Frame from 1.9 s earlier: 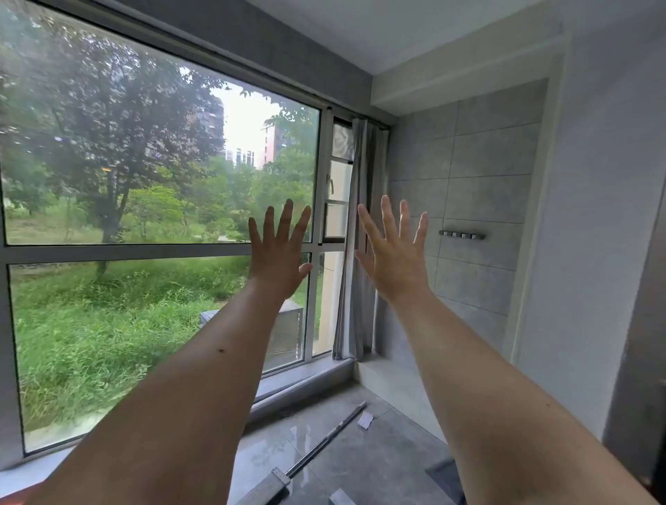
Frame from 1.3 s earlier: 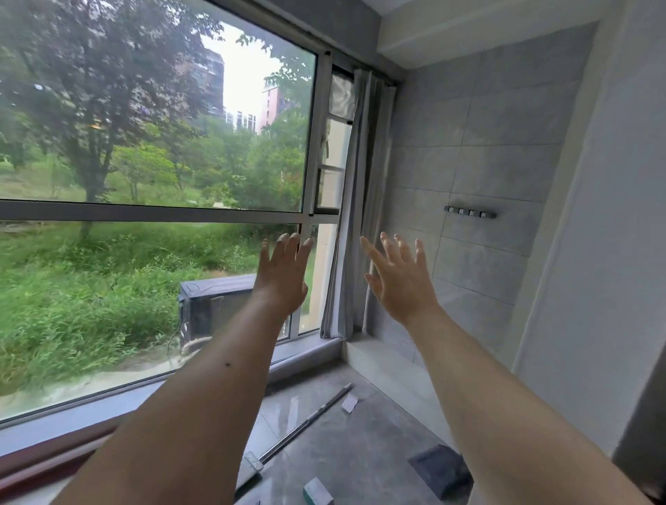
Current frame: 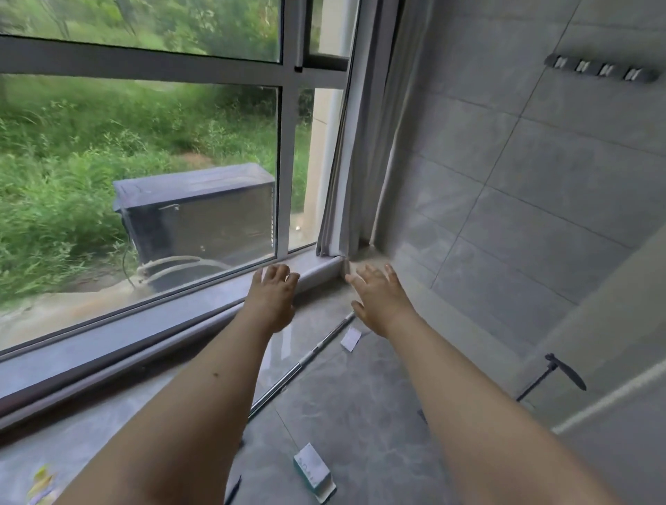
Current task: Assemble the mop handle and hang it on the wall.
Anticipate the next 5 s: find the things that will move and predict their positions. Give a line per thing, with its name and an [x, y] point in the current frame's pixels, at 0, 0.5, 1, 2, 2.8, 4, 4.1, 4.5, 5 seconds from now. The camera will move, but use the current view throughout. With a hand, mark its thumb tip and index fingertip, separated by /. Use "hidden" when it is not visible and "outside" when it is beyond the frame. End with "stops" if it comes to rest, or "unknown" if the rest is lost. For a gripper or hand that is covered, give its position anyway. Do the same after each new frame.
flat mop with steel and white handle: [278, 387] [278, 387] [278, 387] [278, 387] [286, 381] [323, 219] [330, 201] [387, 136] [487, 129]
left hand: [292, 301]/[296, 270] [284, 274]/[284, 262] [280, 263]/[281, 261] [297, 339]/[297, 337] [306, 357]/[304, 354] [319, 230]/[315, 225] [328, 214]/[324, 208] [384, 166]/[381, 162] [495, 146]/[493, 139]
right hand: [352, 298]/[347, 272] [325, 272]/[322, 260] [303, 264]/[303, 261] [315, 334]/[312, 334] [316, 344]/[318, 349] [325, 205]/[325, 205] [331, 187]/[333, 189] [393, 117]/[394, 121] [521, 86]/[520, 90]

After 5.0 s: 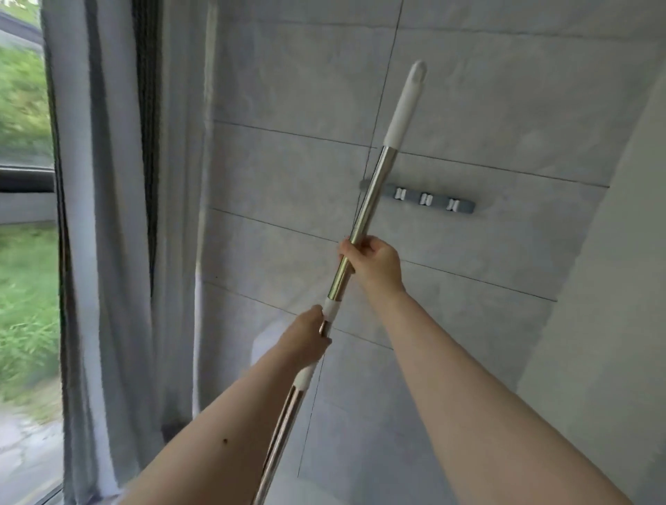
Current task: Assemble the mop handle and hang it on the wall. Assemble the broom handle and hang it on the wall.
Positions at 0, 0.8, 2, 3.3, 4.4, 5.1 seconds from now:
flat mop with steel and white handle: [304, 377] [454, 324] [430, 277] [434, 277] hidden hidden
left hand: [328, 336]/[321, 325] [471, 279]/[462, 278] [442, 242]/[432, 239] [415, 246]/[411, 242] unknown
right hand: [341, 244]/[341, 249] [471, 201]/[471, 208] [456, 182]/[458, 188] [458, 191]/[454, 186] outside unknown

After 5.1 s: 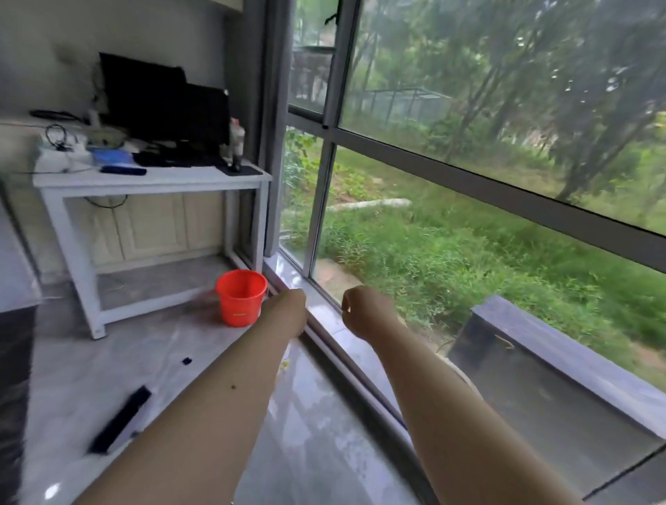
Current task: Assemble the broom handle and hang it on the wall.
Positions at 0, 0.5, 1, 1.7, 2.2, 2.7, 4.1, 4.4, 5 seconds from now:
grey broom with black bristles: [125, 422] [125, 422] [125, 422] [125, 422] [125, 422] [125, 422] [207, 413] [260, 362] [314, 284]
left hand: [298, 310]/[299, 306] [232, 323]/[235, 319] [195, 320]/[200, 317] [198, 321]/[201, 324] [201, 381]/[206, 384] [201, 454]/[205, 455] [234, 412]/[236, 414] [255, 367]/[256, 369] [311, 293]/[313, 292]
right hand: [354, 307]/[347, 305] [282, 310]/[277, 311] [242, 313]/[239, 315] [228, 316]/[227, 321] [230, 391]/[231, 394] [222, 464]/[223, 465] [255, 410]/[252, 409] [271, 353]/[268, 354] [328, 278]/[323, 276]

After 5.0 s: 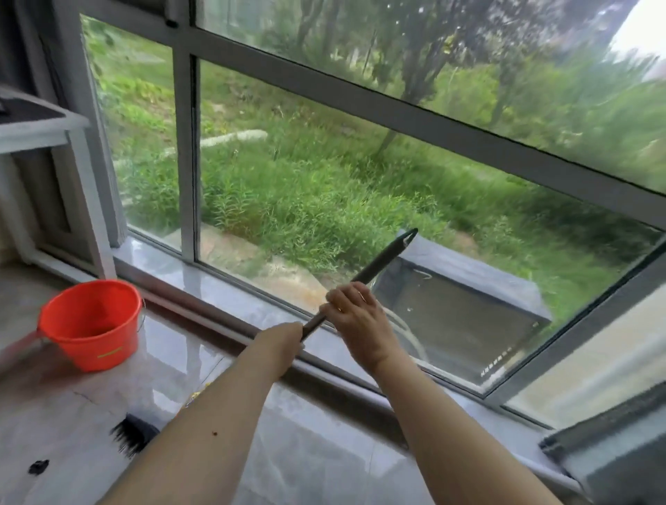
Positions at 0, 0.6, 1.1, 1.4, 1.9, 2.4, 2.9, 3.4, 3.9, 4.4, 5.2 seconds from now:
grey broom with black bristles: [306, 331] [619, 310] outside outside outside outside outside hidden hidden hidden hidden
left hand: [299, 342]/[295, 336] [599, 312]/[582, 302] outside outside outside outside unknown
right hand: [337, 320]/[329, 320] outside outside outside outside outside unknown

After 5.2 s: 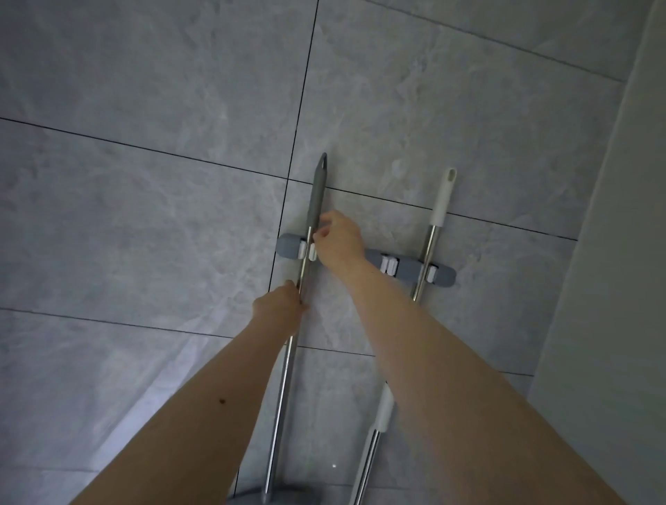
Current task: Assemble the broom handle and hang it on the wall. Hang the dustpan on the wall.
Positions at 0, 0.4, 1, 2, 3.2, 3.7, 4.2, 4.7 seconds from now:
grey broom with black bristles: [290, 346] [289, 359] outside stops
left hand: [303, 298]/[287, 294] [283, 343]/[284, 332] [314, 497]/[309, 485] outside outside unknown
right hand: [322, 232]/[319, 225] [332, 282]/[336, 264] [377, 471]/[370, 452] outside outside unknown

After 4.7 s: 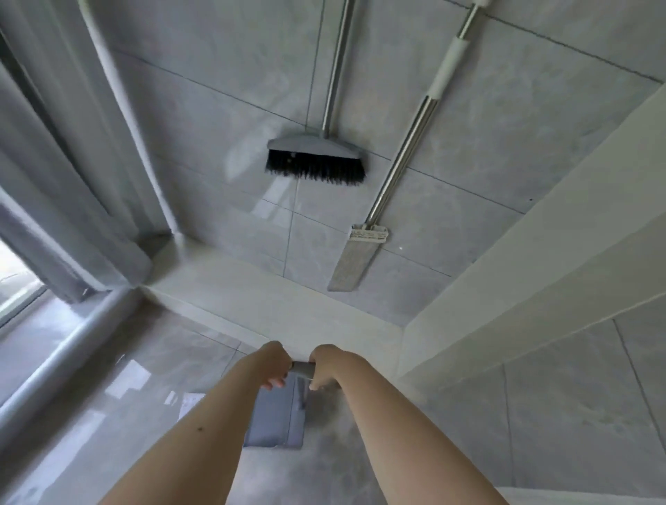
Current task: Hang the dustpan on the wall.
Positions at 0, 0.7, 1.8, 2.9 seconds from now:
grey long-handled dustpan: [286, 411] [83, 445] outside hidden
left hand: [286, 366]/[286, 373] [12, 408]/[16, 415] unknown
right hand: [313, 387]/[319, 368] [72, 393]/[87, 382] unknown

